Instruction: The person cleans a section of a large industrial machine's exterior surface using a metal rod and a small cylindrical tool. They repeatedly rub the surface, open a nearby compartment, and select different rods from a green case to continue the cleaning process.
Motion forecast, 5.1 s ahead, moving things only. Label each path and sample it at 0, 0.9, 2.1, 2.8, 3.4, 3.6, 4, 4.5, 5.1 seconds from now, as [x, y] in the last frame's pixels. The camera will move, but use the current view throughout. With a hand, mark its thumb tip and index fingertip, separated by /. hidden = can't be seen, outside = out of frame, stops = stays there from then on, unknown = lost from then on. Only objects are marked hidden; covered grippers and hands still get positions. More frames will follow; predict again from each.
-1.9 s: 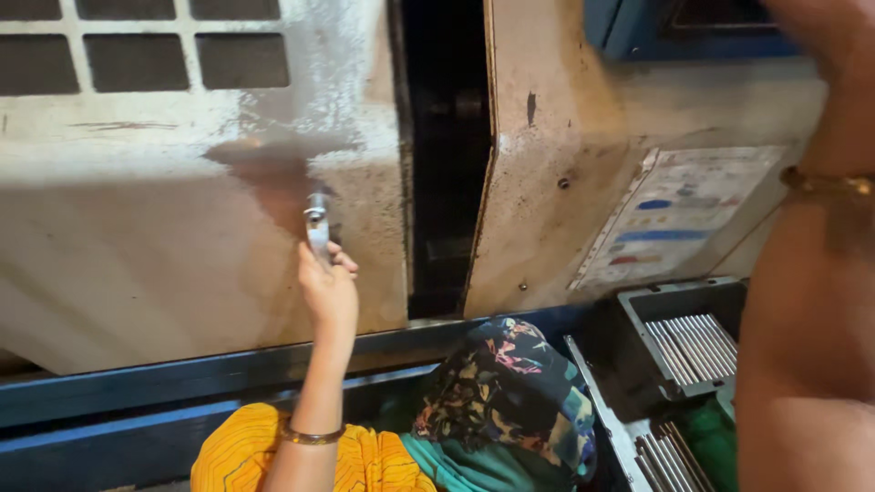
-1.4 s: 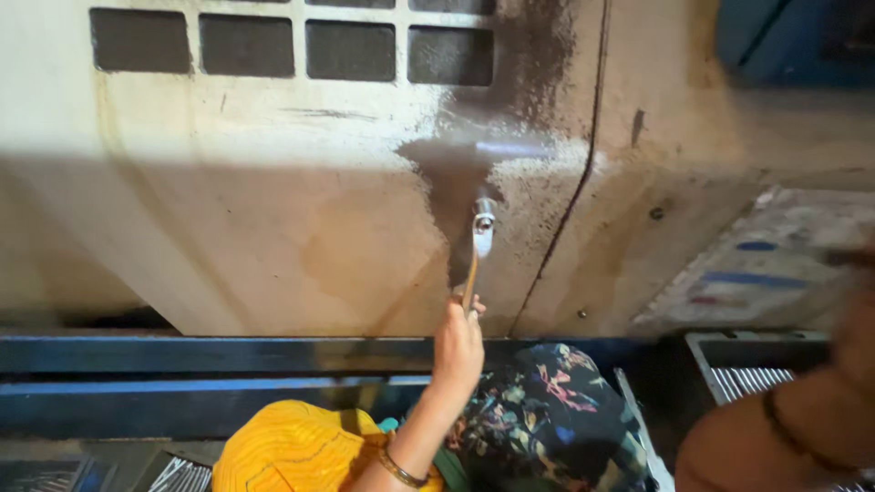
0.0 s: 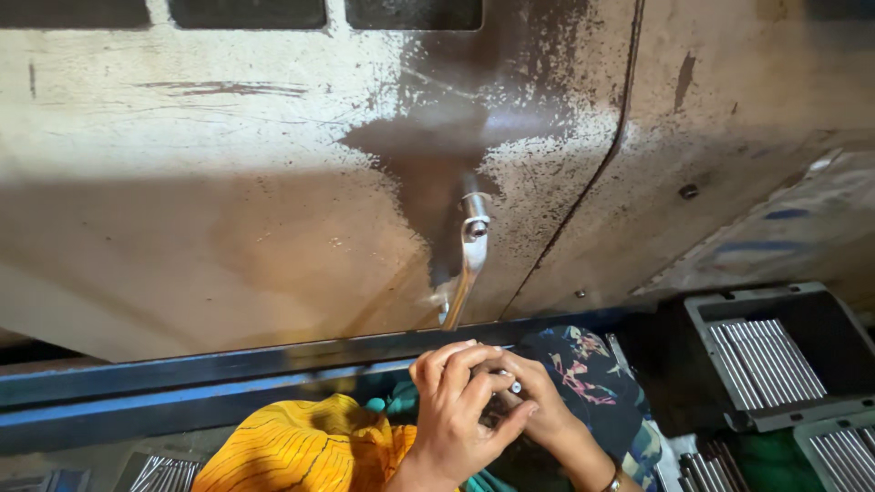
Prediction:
shiny machined steel rod: [513, 385] [540, 393] [662, 346] [688, 346] [681, 356] [677, 358] [669, 353] [779, 344] [814, 353]
small metal ring gauge: hidden hidden hidden [663, 338] [664, 348] [665, 350] [659, 348] [674, 365] hidden
left hand: [531, 405]/[506, 380] [545, 395]/[533, 389] [664, 344]/[669, 341] [658, 323]/[665, 337] [660, 314]/[667, 339] [665, 316]/[669, 340] [655, 317]/[659, 340] [666, 354]/[672, 361] [670, 371]/[672, 364]
right hand: [488, 386]/[481, 369] [517, 382]/[506, 356] [642, 365]/[654, 361] [673, 361]/[673, 350] [688, 370]/[677, 364] [687, 368]/[675, 374] [678, 366]/[671, 378] [781, 341]/[758, 339] [819, 351]/[794, 342]

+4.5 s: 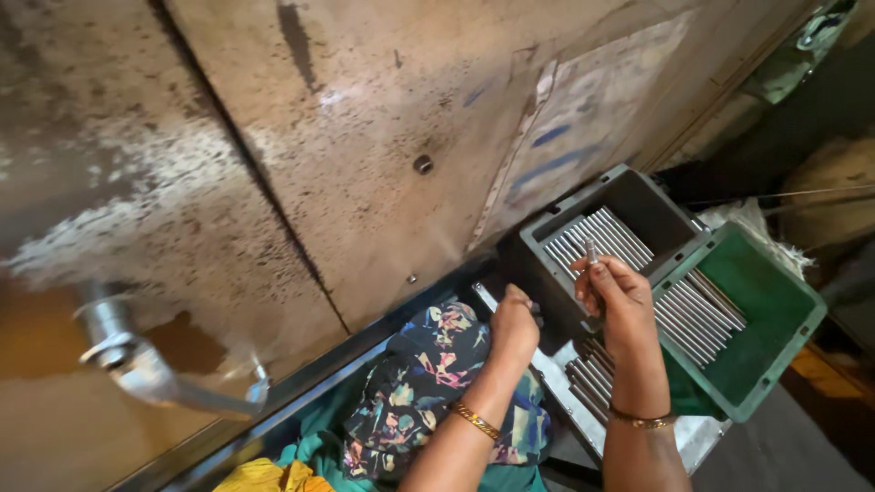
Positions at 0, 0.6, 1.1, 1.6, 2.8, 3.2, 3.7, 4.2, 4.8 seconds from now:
shiny machined steel rod: [593, 268] [625, 262] [575, 260] [560, 265] hidden hidden hidden hidden hidden
dark floral cloth: [435, 385] [435, 385] [435, 385] [435, 385] [435, 385] [408, 441] outside [422, 447] [419, 401]
left hand: [524, 301]/[531, 306] [538, 312]/[539, 303] [576, 282]/[554, 241] [575, 289]/[555, 250] [547, 298]/[529, 282] [504, 415]/[483, 383] [516, 300]/[503, 299] [542, 320]/[526, 280] [518, 290]/[521, 284]
right hand: [594, 265]/[577, 268] [627, 259]/[608, 257] [573, 254]/[571, 242] [560, 268]/[557, 261] [555, 254]/[560, 249] [576, 240]/[576, 234] [562, 341]/[530, 306] [539, 296]/[530, 300] [534, 321]/[504, 269]

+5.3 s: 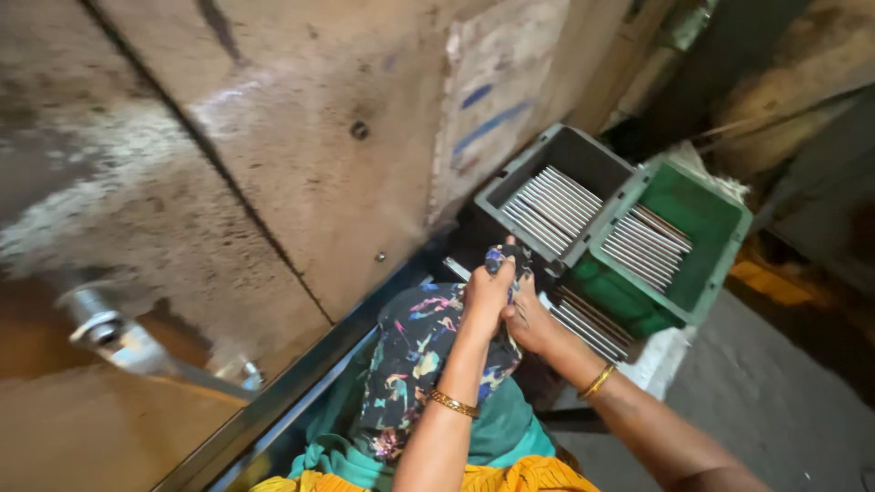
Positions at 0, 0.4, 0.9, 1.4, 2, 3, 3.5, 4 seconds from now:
dark floral cloth: [437, 348] [436, 351] [439, 351] [443, 355] [445, 350] [431, 356] [416, 378] [420, 410]
dull gray steel rod: hidden hidden hidden hidden [568, 278] [538, 259] [589, 252] [484, 256]
left hand: [512, 259]/[513, 275] [553, 291]/[535, 284] [556, 304]/[534, 283] [555, 308]/[535, 284] [569, 291]/[560, 285] [542, 282]/[526, 271] [552, 346]/[526, 286] [459, 335]/[471, 320]
right hand: [500, 301]/[495, 266] [564, 299]/[562, 286] [555, 335]/[551, 317] [556, 336]/[552, 318] [564, 274]/[561, 262] [539, 267]/[539, 249] [654, 206]/[624, 217] [540, 176]/[499, 188]

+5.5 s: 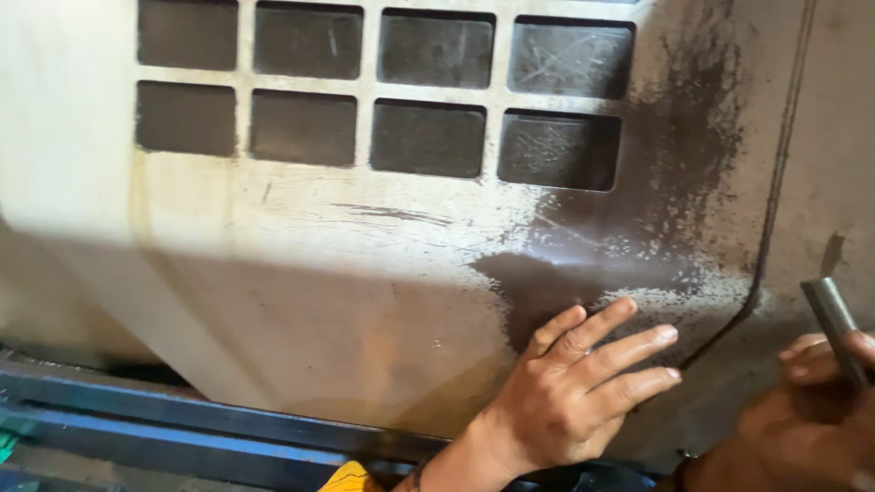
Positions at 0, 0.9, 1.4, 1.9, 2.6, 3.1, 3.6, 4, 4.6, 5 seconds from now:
dull gray steel rod: [845, 342] [708, 368] [697, 376] [690, 386] [686, 386] [691, 380] [639, 384] stops
left hand: [624, 385]/[668, 375] [621, 395]/[633, 384] [619, 393]/[630, 384] [626, 406]/[635, 391] [622, 398]/[632, 364] [605, 395]/[589, 312] [606, 394]/[598, 316] stops
right hand: [827, 373]/[780, 328] [712, 345]/[685, 316] [692, 341]/[670, 313] [683, 361]/[670, 332] [671, 371]/[671, 327] [667, 372]/[680, 317] [613, 362]/[619, 329] stops

